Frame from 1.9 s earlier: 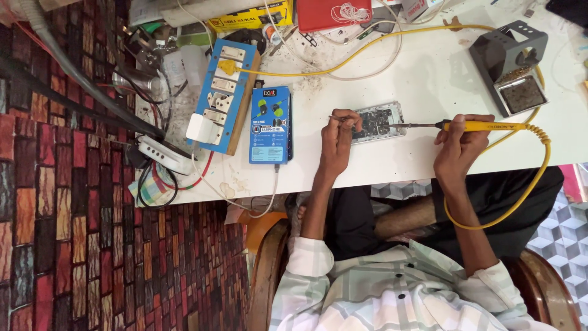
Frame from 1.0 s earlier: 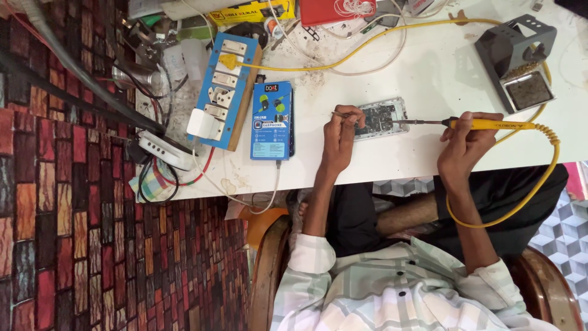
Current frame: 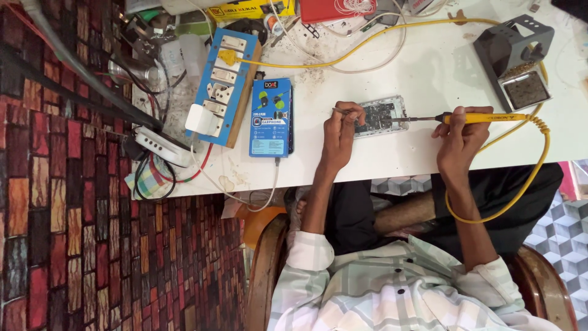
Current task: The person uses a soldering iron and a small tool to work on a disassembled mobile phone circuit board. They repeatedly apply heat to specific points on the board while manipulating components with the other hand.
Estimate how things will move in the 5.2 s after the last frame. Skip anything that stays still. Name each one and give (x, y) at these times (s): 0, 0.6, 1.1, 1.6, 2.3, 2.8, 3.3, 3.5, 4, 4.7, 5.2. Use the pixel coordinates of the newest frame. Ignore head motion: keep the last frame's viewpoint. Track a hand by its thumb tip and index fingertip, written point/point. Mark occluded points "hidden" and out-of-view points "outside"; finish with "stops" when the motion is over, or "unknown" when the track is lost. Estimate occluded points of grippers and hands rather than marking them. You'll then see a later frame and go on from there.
right hand: (461, 106)/(460, 112) (466, 104)/(464, 111) (469, 103)/(466, 109) (466, 101)/(464, 109) (465, 102)/(464, 109) (470, 101)/(468, 109) stops

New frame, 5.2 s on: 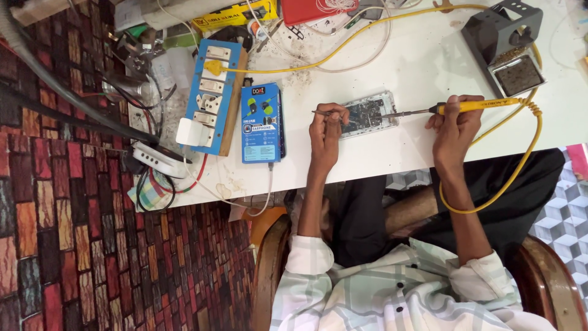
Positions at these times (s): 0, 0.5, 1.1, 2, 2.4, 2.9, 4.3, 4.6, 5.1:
right hand: (456, 97)/(454, 102) (453, 97)/(450, 102) (447, 100)/(445, 106) (447, 96)/(445, 101) (447, 97)/(445, 103) (444, 97)/(443, 103) (450, 97)/(447, 103) stops

